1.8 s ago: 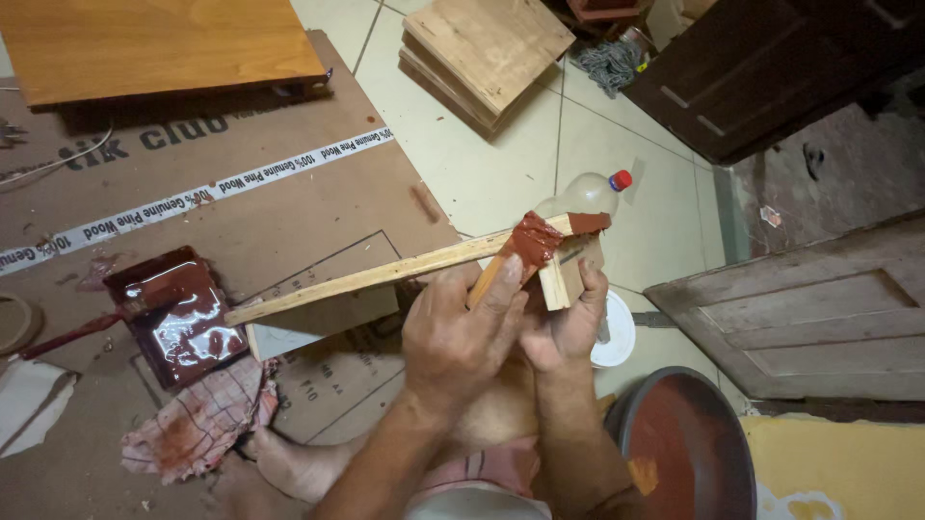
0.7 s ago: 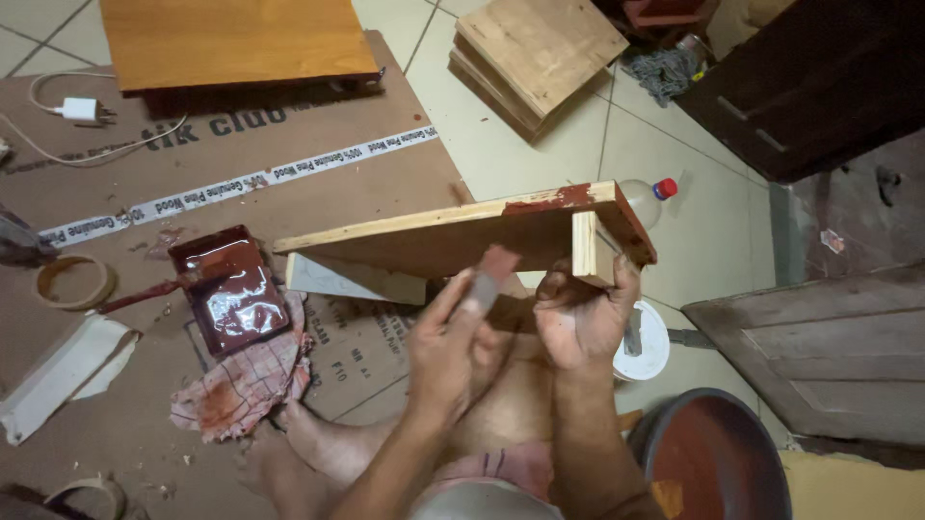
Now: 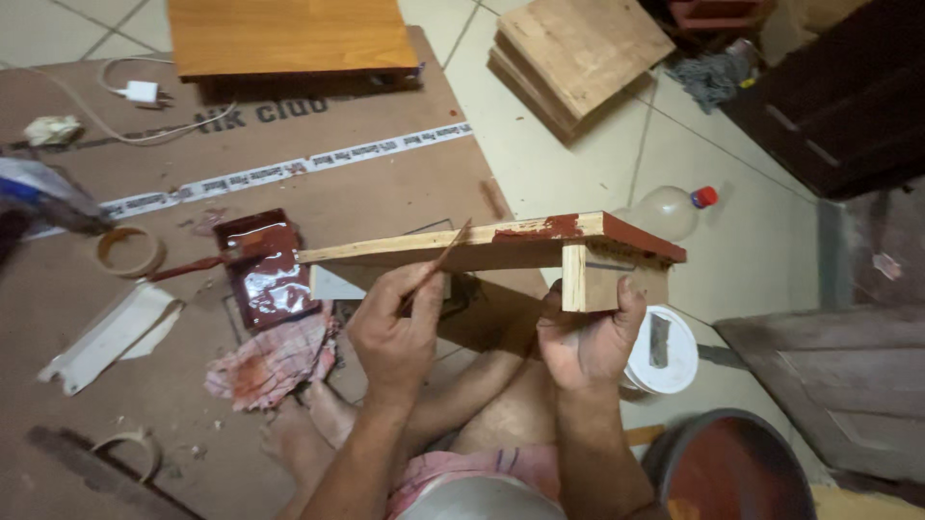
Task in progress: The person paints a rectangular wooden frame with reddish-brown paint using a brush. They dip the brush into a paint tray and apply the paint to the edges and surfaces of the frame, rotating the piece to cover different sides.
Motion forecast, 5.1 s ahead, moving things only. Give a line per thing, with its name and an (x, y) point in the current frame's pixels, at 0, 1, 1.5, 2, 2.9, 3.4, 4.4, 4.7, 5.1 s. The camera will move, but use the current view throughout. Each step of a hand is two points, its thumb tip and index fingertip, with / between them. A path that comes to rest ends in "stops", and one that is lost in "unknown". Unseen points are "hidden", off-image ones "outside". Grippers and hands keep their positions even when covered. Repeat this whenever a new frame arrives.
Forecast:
plywood panel with attached blocks: (491, 251) (464, 259) (455, 260) (460, 259) (456, 254) (455, 252) (444, 250) (461, 244) (456, 248)
flat paint-covered scraper blade: (441, 257) (503, 266) (452, 275) (486, 273) (457, 254) (495, 258) (458, 238) (448, 275) (503, 241)
left hand: (433, 279)/(425, 269) (486, 329)/(470, 294) (443, 324)/(426, 301) (469, 335)/(456, 306) (460, 312)/(445, 287) (489, 337)/(479, 296) (455, 303)/(451, 273) (451, 336)/(430, 306) (491, 310)/(490, 268)
right hand: (631, 278)/(609, 252) (576, 291)/(553, 245) (570, 290)/(541, 251) (572, 294)/(538, 256) (575, 284)/(552, 250) (576, 283)/(557, 245) (593, 280)/(570, 243) (613, 275)/(596, 240) (609, 285)/(587, 244)

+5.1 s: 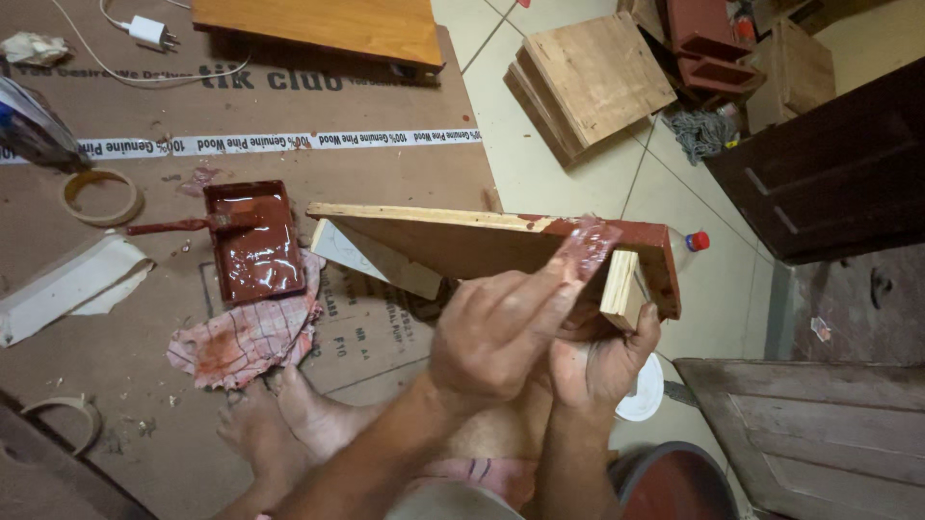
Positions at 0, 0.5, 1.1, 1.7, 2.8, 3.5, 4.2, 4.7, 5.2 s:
plywood panel with attached blocks: (499, 248) (513, 254) (507, 260) (501, 256) (508, 257) (513, 262) (529, 255) stops
flat paint-covered scraper blade: (581, 254) (489, 241) (632, 273) (594, 265) (455, 251) (388, 225) (251, 271) (240, 273) (260, 271)
left hand: (554, 321)/(565, 279) (501, 339)/(477, 262) (604, 331)/(615, 291) (554, 335)/(568, 294) (441, 292)/(452, 260) (374, 255)/(380, 232) (245, 257)/(244, 255) (234, 268)/(235, 268) (256, 269)/(252, 268)
right hand: (651, 312)/(632, 267) (663, 312)/(648, 282) (653, 329)/(627, 297) (657, 326)/(639, 290) (678, 327)/(663, 299) (675, 324)/(660, 293) (665, 320)/(648, 316) stops

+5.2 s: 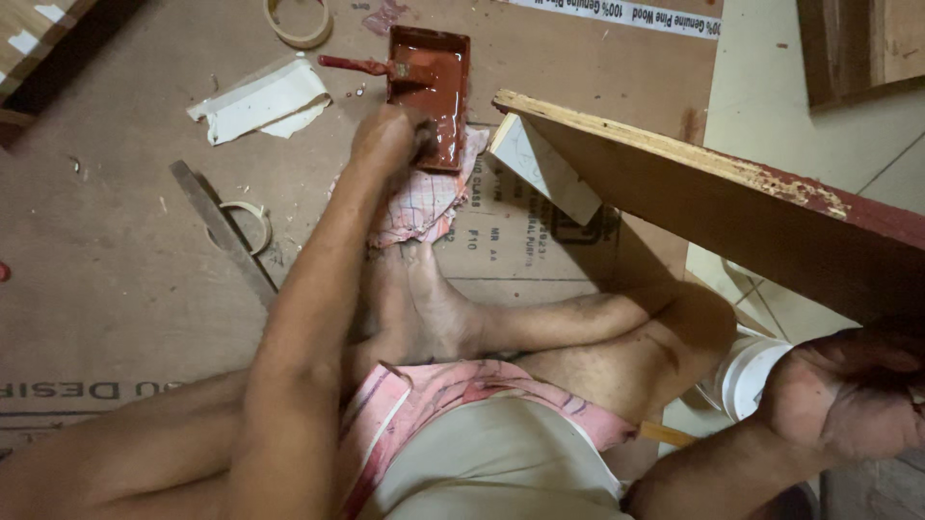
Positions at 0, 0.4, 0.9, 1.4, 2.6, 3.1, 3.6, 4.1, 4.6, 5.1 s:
flat paint-covered scraper blade: (426, 136) (439, 101) (444, 115) (446, 137) (447, 136) (407, 121) (408, 130) (480, 95) (509, 117) (572, 124)
left hand: (423, 132)/(420, 130) (434, 87)/(442, 85) (443, 111)/(442, 102) (445, 130)/(449, 116) (444, 129)/(449, 114) (402, 121)/(392, 97) (405, 139)/(398, 110) (459, 118)/(461, 102) (488, 142)/(496, 129) (548, 166)/(551, 152)
right hand: outside/(901, 366) outside/(909, 376) (923, 384)/(894, 366) outside/(905, 364) outside/(911, 364) outside/(905, 355) outside/(908, 358) outside/(912, 357) outside/(920, 356) outside

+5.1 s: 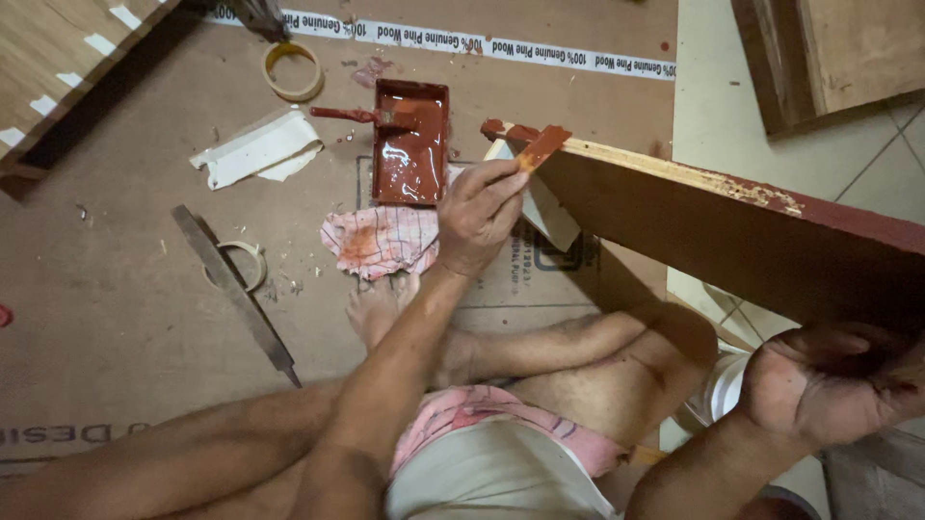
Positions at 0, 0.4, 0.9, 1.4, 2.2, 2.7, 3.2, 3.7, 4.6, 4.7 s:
flat paint-covered scraper blade: (538, 152) (588, 170) (589, 170) (510, 136) (474, 135) (483, 130) (612, 173) (590, 171) (564, 154) (598, 170)
left hand: (520, 190)/(521, 178) (564, 216)/(562, 202) (561, 212)/(562, 188) (496, 172)/(504, 150) (465, 163)/(468, 143) (472, 157)/(471, 136) (593, 217)/(596, 192) (571, 206)/(573, 179) (545, 194)/(544, 175) (576, 212)/(574, 194)
right hand: (918, 364)/(894, 338) outside/(902, 336) outside/(906, 333) (923, 372)/(901, 352) outside/(901, 348) outside/(913, 341) outside/(918, 348) outside/(906, 349) stops

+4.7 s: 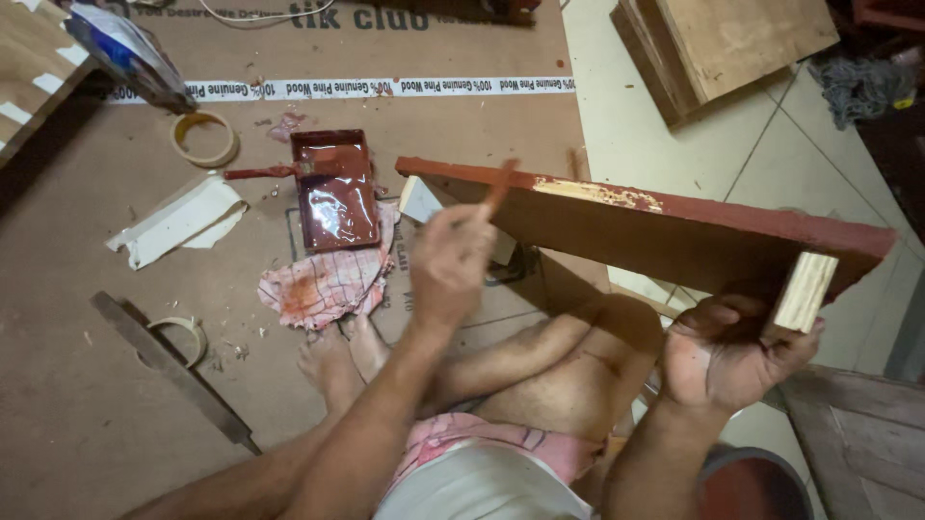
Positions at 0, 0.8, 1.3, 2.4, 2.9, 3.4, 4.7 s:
plywood panel with attached blocks: (632, 231) (639, 235) (649, 235) (621, 237) (628, 235) (621, 234) (608, 238)
flat paint-covered scraper blade: (499, 189) (510, 194) (530, 236) (607, 222) (583, 254) (530, 200) (545, 205)
left hand: (488, 231)/(483, 215) (481, 224)/(478, 204) (498, 244)/(505, 245) (580, 260)/(585, 238) (574, 311)/(554, 287) (520, 241)/(519, 227) (526, 245)/(531, 229)
right hand: (810, 331)/(788, 304) (813, 333)/(793, 312) (821, 336)/(799, 311) (799, 334)/(771, 332) (804, 337)/(783, 318) (794, 338)/(772, 333) (795, 339)/(771, 310)

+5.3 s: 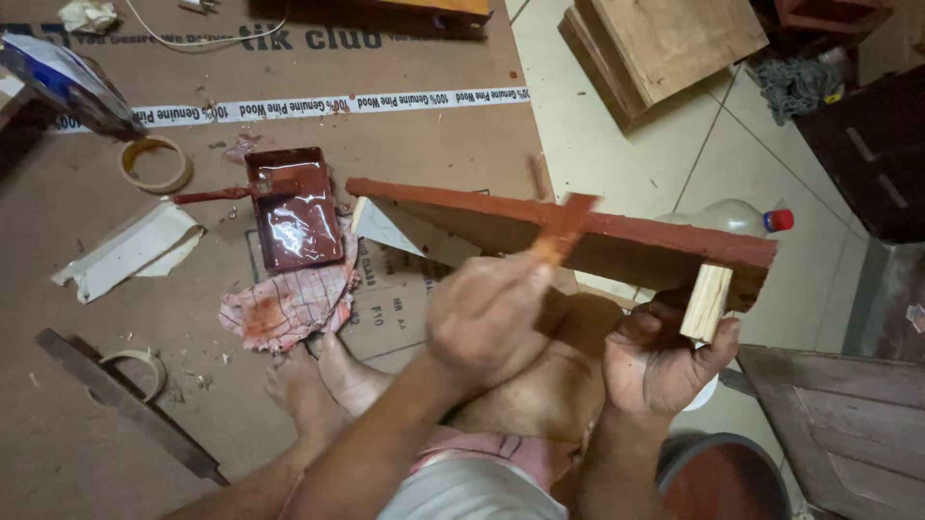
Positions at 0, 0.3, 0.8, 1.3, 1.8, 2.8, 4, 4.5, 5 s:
plywood panel with attached blocks: (561, 243) (561, 243) (562, 242) (563, 241) (563, 247) (561, 252) (568, 249) (578, 239) (581, 226)
flat paint-covered scraper blade: (562, 231) (512, 234) (581, 259) (614, 274) (486, 229) (481, 207) (495, 218) (312, 212) (340, 220)
left hand: (528, 286)/(536, 268) (500, 282)/(505, 263) (546, 310)/(557, 293) (573, 331)/(588, 307) (479, 265)/(482, 255) (470, 240)/(478, 223) (482, 288)/(481, 251) (311, 228)/(306, 223) (339, 231)/(330, 218)
right hand: (736, 322)/(713, 297) (732, 323)/(709, 303) (735, 324)/(716, 306) (740, 326)/(716, 298) (737, 325)/(714, 310) (739, 329)/(715, 302) (739, 326)/(712, 296) (744, 317)/(720, 286) (764, 300)/(728, 271)

